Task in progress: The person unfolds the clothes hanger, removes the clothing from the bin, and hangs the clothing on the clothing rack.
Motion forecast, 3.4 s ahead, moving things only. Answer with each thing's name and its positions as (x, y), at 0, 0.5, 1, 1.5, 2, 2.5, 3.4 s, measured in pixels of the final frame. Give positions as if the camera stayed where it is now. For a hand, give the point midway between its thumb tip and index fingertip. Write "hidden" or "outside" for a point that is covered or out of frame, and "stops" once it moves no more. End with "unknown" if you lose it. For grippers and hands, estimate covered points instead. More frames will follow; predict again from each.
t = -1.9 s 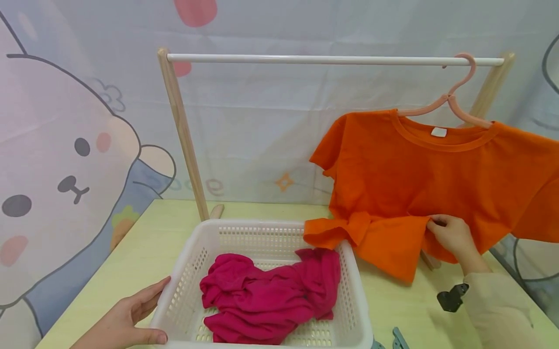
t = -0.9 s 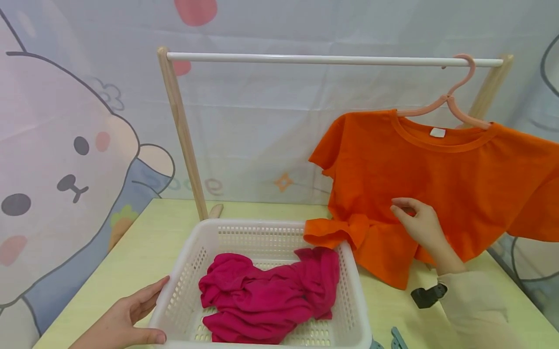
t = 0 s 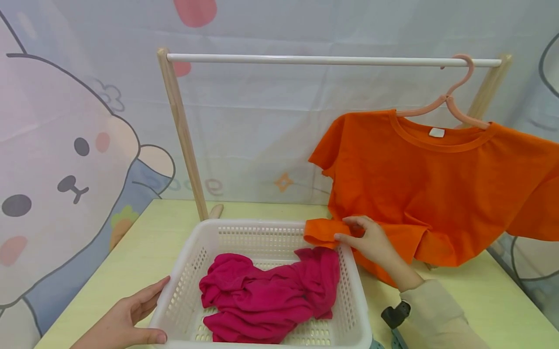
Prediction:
right hand: (334, 224) (333, 227) (338, 224) (360, 210) (371, 211) (374, 210) (376, 227)

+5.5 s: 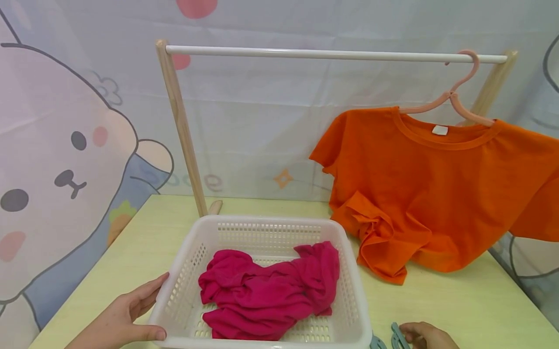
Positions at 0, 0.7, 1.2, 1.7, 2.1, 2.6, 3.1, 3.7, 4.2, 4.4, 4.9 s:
blue folding hanger: (391, 341) (391, 341) (395, 337) (399, 333) (410, 312) (404, 273) (371, 256) (333, 253) (315, 259) (313, 259) (310, 262)
left hand: (172, 290) (173, 290) (172, 291) (173, 290) (173, 289) (177, 268) (224, 247) (275, 241) (296, 244) (300, 251) (303, 257)

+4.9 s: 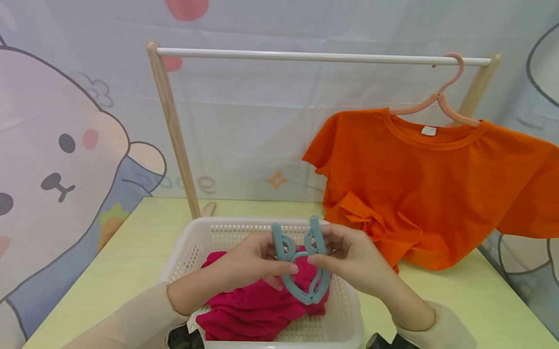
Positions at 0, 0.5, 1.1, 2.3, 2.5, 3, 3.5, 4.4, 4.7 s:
blue folding hanger: (301, 263) (301, 267) (303, 275) (284, 263) (281, 260) (279, 254) (279, 254) (280, 261) (279, 260)
left hand: (295, 257) (292, 264) (294, 272) (260, 245) (256, 241) (254, 233) (253, 235) (258, 240) (258, 240)
right hand: (304, 245) (303, 248) (303, 247) (329, 237) (329, 237) (332, 237) (328, 242) (316, 263) (316, 262)

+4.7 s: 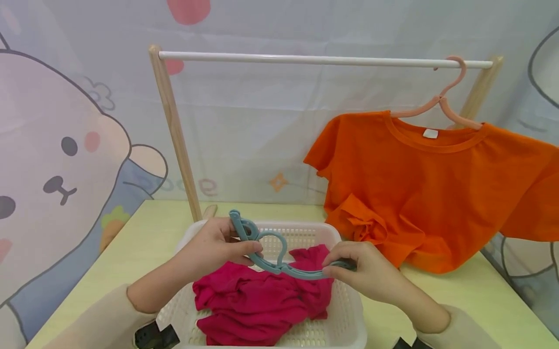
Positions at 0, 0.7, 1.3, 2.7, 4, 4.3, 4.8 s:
blue folding hanger: (281, 264) (279, 264) (278, 261) (272, 250) (273, 247) (271, 243) (279, 244)
left hand: (260, 243) (257, 244) (254, 242) (244, 232) (245, 229) (243, 225) (252, 226)
right hand: (318, 266) (323, 254) (337, 237) (361, 227) (365, 225) (369, 223) (358, 224)

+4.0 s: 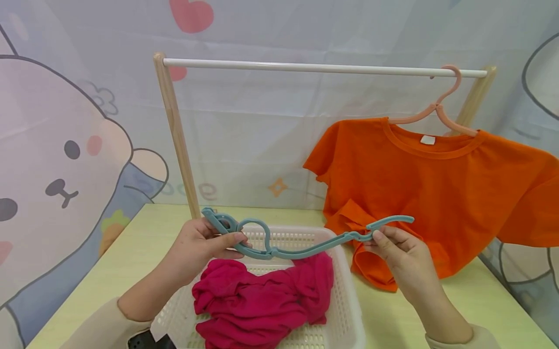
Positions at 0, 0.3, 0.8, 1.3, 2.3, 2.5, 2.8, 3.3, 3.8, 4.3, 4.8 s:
blue folding hanger: (273, 251) (271, 247) (278, 247) (291, 256) (301, 266) (301, 266) (301, 262) (307, 254) (311, 244) (314, 237) (315, 234)
left hand: (245, 233) (244, 229) (252, 230) (267, 239) (280, 248) (280, 247) (279, 243) (275, 237) (272, 231) stops
right hand: (364, 230) (367, 228) (357, 228) (326, 235) (296, 266) (296, 266) (296, 262) (302, 252) (307, 244) (308, 235) (310, 231)

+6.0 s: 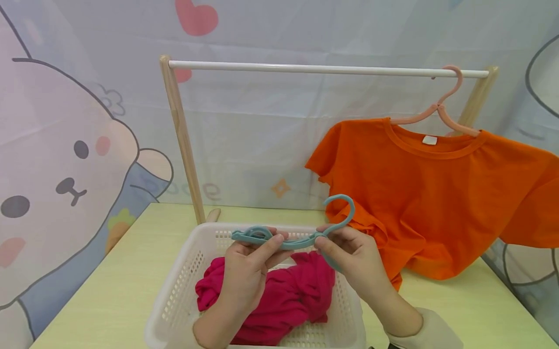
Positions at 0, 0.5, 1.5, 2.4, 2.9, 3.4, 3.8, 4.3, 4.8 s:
blue folding hanger: (317, 237) (324, 237) (322, 254) (317, 261) (316, 261) (320, 258) (325, 254) (330, 252) (339, 244)
left hand: (278, 231) (272, 232) (278, 258) (280, 272) (278, 273) (280, 265) (276, 252) (267, 243) (255, 235)
right hand: (313, 233) (318, 236) (317, 252) (311, 260) (311, 259) (314, 258) (319, 255) (325, 250) (332, 241)

